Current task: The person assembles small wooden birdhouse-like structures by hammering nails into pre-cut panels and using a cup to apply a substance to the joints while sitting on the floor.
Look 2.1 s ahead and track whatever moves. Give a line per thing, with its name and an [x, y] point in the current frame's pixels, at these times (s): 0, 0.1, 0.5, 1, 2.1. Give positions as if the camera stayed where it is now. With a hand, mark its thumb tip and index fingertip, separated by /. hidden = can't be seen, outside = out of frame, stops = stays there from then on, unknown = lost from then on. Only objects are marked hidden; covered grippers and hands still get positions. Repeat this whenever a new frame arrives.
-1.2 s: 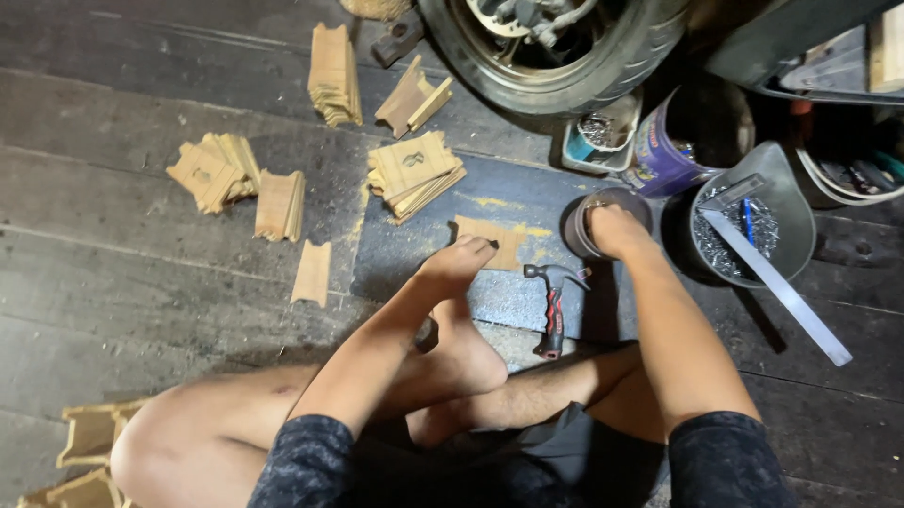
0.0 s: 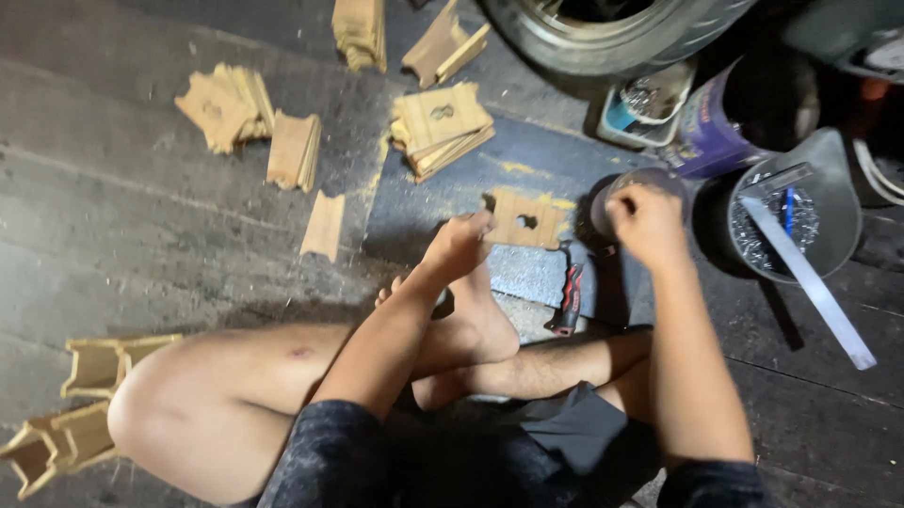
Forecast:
left hand: [484, 245]/[487, 234] [487, 246]/[488, 231] [491, 249]/[485, 244] [493, 249]/[485, 247] [496, 240]/[499, 220]
right hand: [612, 205]/[611, 203] [563, 224]/[563, 220] [508, 241]/[514, 240] [508, 246]/[514, 243] [549, 296]/[590, 265]

